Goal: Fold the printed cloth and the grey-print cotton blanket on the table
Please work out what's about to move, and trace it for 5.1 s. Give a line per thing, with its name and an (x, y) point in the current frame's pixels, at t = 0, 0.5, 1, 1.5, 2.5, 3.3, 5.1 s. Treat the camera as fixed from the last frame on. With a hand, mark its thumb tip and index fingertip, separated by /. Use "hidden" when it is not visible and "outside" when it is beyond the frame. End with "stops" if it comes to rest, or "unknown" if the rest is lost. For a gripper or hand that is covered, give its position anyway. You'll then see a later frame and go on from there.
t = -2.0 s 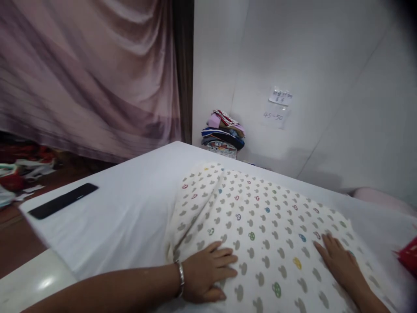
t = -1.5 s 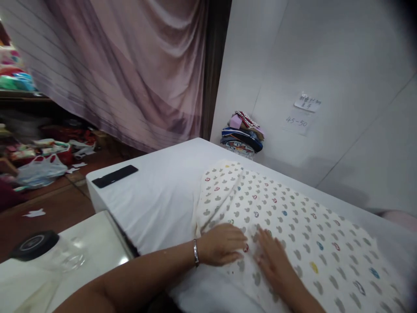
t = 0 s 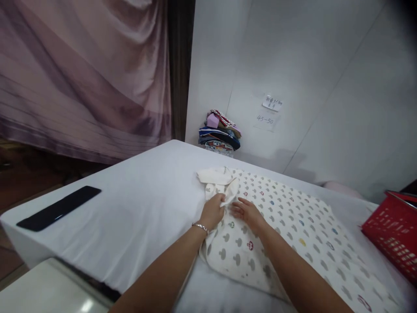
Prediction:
white mushroom-print cotton blanket: (283, 230) (276, 222) (274, 226) (269, 225) (263, 221) (263, 216) (243, 225)
left hand: (221, 209)/(226, 202) (221, 191)/(220, 188) (194, 187)/(197, 184) (183, 194)/(184, 185) (184, 196)/(176, 182) unknown
right hand: (237, 201)/(235, 198) (225, 196)/(223, 191) (224, 191)/(224, 192) (207, 185)/(208, 173) (182, 203)/(181, 180) (224, 265)/(220, 239) (231, 179)/(233, 187)

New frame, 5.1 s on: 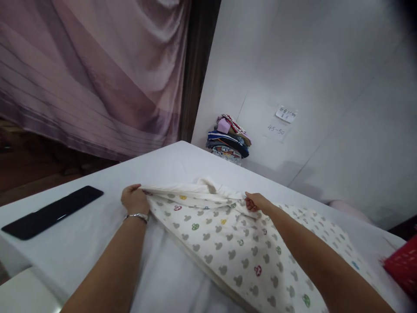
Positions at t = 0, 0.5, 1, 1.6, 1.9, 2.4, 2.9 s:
white mushroom-print cotton blanket: (257, 248) (246, 238) (252, 244) (243, 229) (237, 223) (229, 216) (205, 206)
left hand: (144, 190)/(140, 187) (142, 193)/(141, 186) (143, 193)/(142, 186) (142, 193)/(143, 185) (141, 191)/(144, 182) (131, 203)/(140, 198) (106, 216)/(109, 208)
right hand: (244, 192)/(246, 201) (232, 184)/(235, 183) (227, 206)/(225, 200) (252, 140)/(250, 134) (247, 130)/(247, 128) (235, 131)/(233, 128) (212, 131)/(211, 128)

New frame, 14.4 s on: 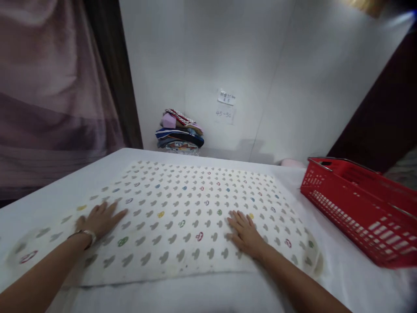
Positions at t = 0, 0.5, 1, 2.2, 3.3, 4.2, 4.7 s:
right hand: (232, 235)/(230, 219) (302, 253)/(302, 241) (324, 249)/(321, 246) (266, 272)/(259, 268) (265, 263)/(261, 264) (274, 272)/(264, 270) (244, 272)/(231, 258)

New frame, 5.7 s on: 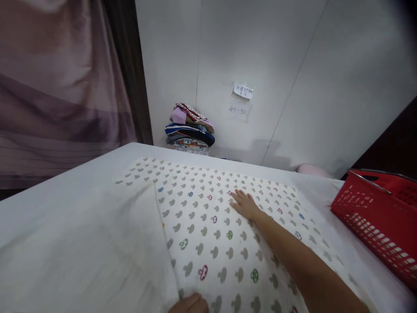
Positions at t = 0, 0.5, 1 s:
right hand: (231, 203)/(231, 194) (231, 186)/(233, 180) (249, 194)/(251, 188)

